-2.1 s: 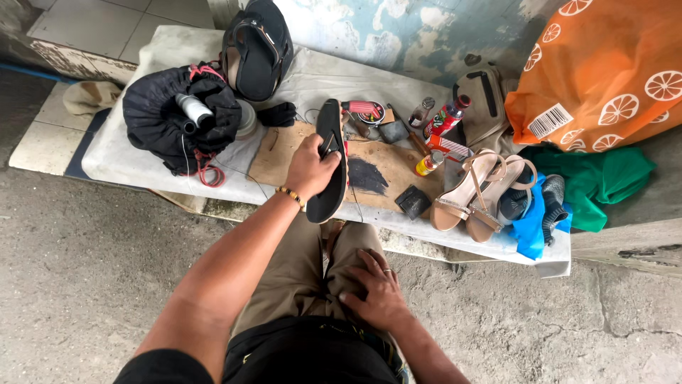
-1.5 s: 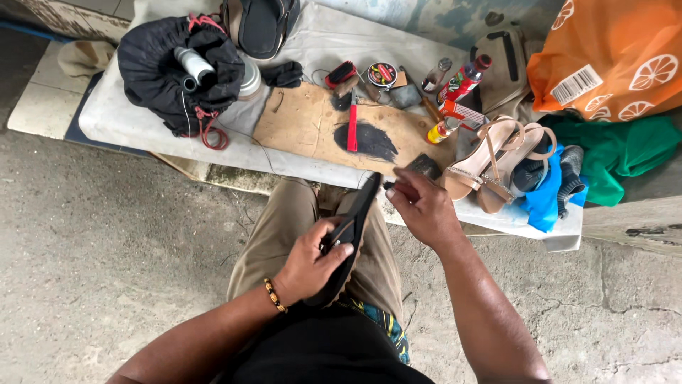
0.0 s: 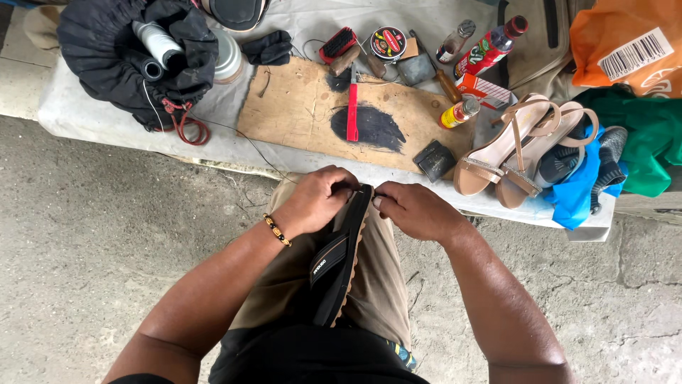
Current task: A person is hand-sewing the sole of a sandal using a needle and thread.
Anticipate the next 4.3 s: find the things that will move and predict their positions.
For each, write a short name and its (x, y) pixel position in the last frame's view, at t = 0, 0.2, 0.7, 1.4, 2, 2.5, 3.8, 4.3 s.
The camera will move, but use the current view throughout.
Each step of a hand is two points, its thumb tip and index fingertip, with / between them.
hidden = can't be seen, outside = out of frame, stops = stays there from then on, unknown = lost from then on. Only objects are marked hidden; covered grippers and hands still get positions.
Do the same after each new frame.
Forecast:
black flip-flop sandal with tan sole: (341, 258) (341, 257) (338, 258) (333, 260) (329, 247) (326, 240) (326, 254) (323, 256)
sewing awl with dark red handle: hidden hidden (390, 204) (387, 213) (382, 235) (355, 215) (358, 222) (397, 252)
dark sewing thread: (266, 160) (266, 158) (269, 162) (312, 185) (354, 208) (292, 185) (234, 167) (359, 226)
left hand: (351, 191)/(359, 186) (348, 202)/(357, 191) (350, 200)/(358, 197) (372, 215)/(370, 177) (335, 218)/(332, 172) (269, 167)/(273, 150) (331, 232)/(329, 185) (336, 220)/(343, 174)
right hand: (379, 201)/(373, 200) (379, 201)/(374, 199) (370, 202)/(386, 208) (383, 193)/(375, 208) (388, 213)/(370, 219) (354, 209)/(341, 211) (356, 227)/(350, 210) (395, 257)/(375, 252)

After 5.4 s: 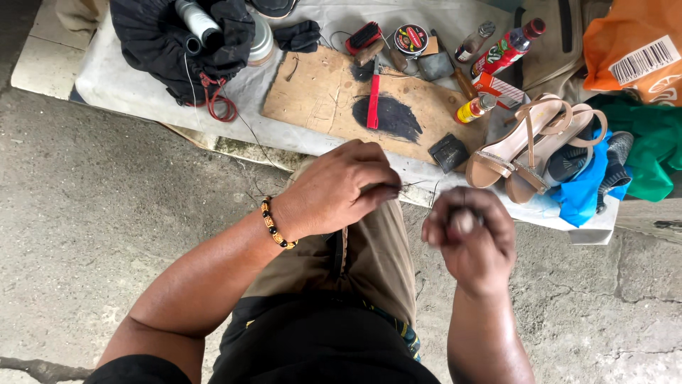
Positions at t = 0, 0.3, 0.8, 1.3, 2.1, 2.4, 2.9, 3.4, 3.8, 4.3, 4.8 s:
black flip-flop sandal with tan sole: (340, 243) (340, 243) (340, 243) (345, 211) (346, 213) (345, 211) (347, 212) (345, 213) (345, 213) (349, 213) (354, 219)
sewing awl with dark red handle: (458, 217) (452, 214) (443, 210) (380, 192) (382, 190) (380, 191) (382, 190) (382, 197) (376, 195) (374, 189) (395, 195)
dark sewing thread: (418, 185) (452, 209) (423, 190) (263, 142) (292, 134) (263, 137) (270, 131) (264, 129) stops
left hand: (394, 191)/(396, 186) (438, 224)/(456, 212) (337, 166)/(338, 151) (336, 179)/(338, 165) (320, 170)/(309, 186) (333, 182)/(334, 171) (342, 178)/(315, 172) (323, 176)/(324, 154) (342, 194)/(337, 173) (355, 191)/(354, 174) (377, 203)/(371, 183)
right hand: (454, 228)/(445, 210) (402, 193)/(392, 184) (432, 210)/(441, 174) (362, 185)/(365, 174) (359, 181)/(358, 175) (357, 178)/(357, 174) (363, 180)/(362, 178) (375, 201)/(373, 184) (368, 196)/(360, 179) (380, 195)/(370, 184) (385, 198)/(380, 192)

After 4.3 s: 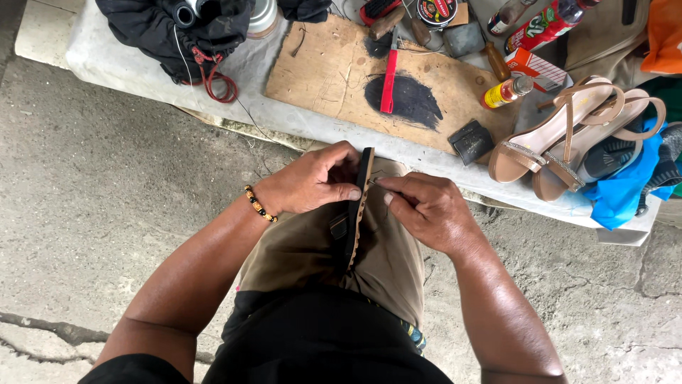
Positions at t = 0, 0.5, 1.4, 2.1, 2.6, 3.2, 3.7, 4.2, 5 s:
black flip-flop sandal with tan sole: (356, 211) (361, 217) (357, 215) (354, 216) (353, 213) (352, 212) (352, 212) (350, 218) (337, 290)
sewing awl with dark red handle: (384, 187) (408, 193) (392, 183) (395, 188) (408, 213) (391, 180) (397, 191) (413, 204) (421, 210)
dark sewing thread: (258, 128) (258, 128) (289, 123) (276, 128) (383, 178) (325, 156) (377, 184) (385, 188) (410, 212)
left hand: (363, 188)/(362, 168) (387, 201)/(381, 177) (362, 180)/(367, 176) (358, 183)/(369, 168) (357, 183)/(367, 149) (294, 114)/(300, 102) (348, 179)/(350, 155) (360, 184)/(369, 148) (411, 217)/(412, 209)
right hand: (390, 193)/(380, 181) (396, 197)/(391, 189) (390, 189)/(391, 183) (380, 190)/(395, 186) (400, 190)/(389, 187) (389, 183)/(388, 170) (389, 192)/(388, 178) (406, 205)/(390, 201) (394, 202)/(396, 189)

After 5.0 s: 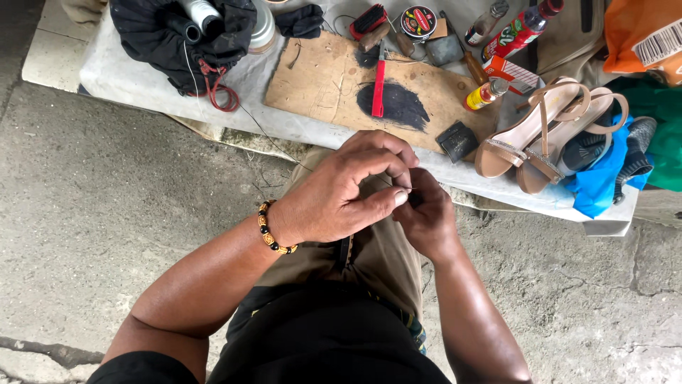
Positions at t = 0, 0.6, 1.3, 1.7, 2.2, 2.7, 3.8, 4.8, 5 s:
black flip-flop sandal with tan sole: (344, 252) (344, 252) (344, 252) (344, 252) (349, 187) (352, 201) (354, 195) (346, 210) (343, 210)
sewing awl with dark red handle: (415, 198) (426, 237) (511, 310) (415, 221) (384, 188) (392, 187) (388, 182) (398, 193) (399, 192)
dark sewing thread: (403, 188) (398, 196) (417, 253) (383, 221) (319, 173) (281, 143) (277, 130) (271, 138) (266, 136)
left hand: (404, 191)/(404, 185) (376, 193)/(375, 191) (367, 254)/(364, 253) (366, 255)/(366, 258) (372, 255)/(371, 242) (339, 173)/(342, 172) (351, 173)/(315, 168) (365, 188)/(362, 139) (358, 180)/(358, 136)
right hand: (389, 192)/(391, 180) (401, 235)/(395, 232) (502, 339)/(502, 291) (396, 214)/(390, 203) (363, 183)/(365, 184) (371, 184)/(370, 179) (374, 178)/(369, 175) (380, 190)/(378, 185) (380, 188)/(379, 182)

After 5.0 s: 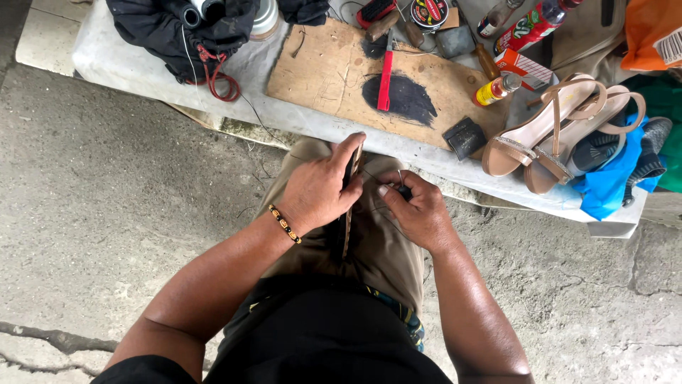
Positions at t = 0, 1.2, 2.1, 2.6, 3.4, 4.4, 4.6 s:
black flip-flop sandal with tan sole: (346, 213) (349, 186) (348, 188) (347, 188) (345, 199) (346, 194) (348, 188)
sewing awl with dark red handle: (403, 191) (393, 156) (383, 154) (384, 153) (373, 189) (383, 178) (389, 166)
dark sewing thread: (266, 130) (411, 198) (411, 198) (411, 198) hidden hidden (368, 155)
left hand: (361, 178)/(363, 132) (354, 145)/(351, 123) (349, 132)/(345, 131) (348, 124)/(344, 131) (340, 150)/(355, 125) (343, 134)/(350, 112) (355, 147)/(358, 108)
right hand: (384, 187)/(382, 180) (380, 156)/(378, 140) (371, 156)/(371, 144) (374, 155)/(372, 144) (364, 190)/(364, 175) (366, 175)/(364, 156) (377, 165)/(373, 150)

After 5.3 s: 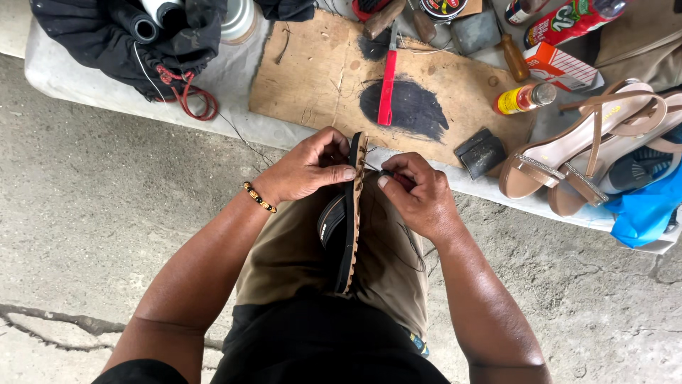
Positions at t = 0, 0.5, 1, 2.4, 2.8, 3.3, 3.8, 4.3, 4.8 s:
sewing awl with dark red handle: (396, 178) (398, 171) (391, 163) (388, 187) (396, 170) (388, 170) (386, 160) (380, 166) (380, 156)
left hand: (356, 170)/(348, 149) (366, 170)/(357, 149) (368, 174)/(358, 152) (361, 176)/(364, 133) (353, 174)/(352, 136) (324, 159)/(353, 140) (356, 190)/(356, 141) (349, 185)/(354, 140) (347, 185)/(350, 140)
right hand: (383, 179)/(385, 167) (397, 169)/(396, 161) (379, 169)/(377, 157) (382, 170)/(375, 181) (387, 172)/(382, 159) (380, 172)/(377, 157) (382, 160)/(380, 147) (377, 168)/(372, 159) (378, 160)/(375, 149)

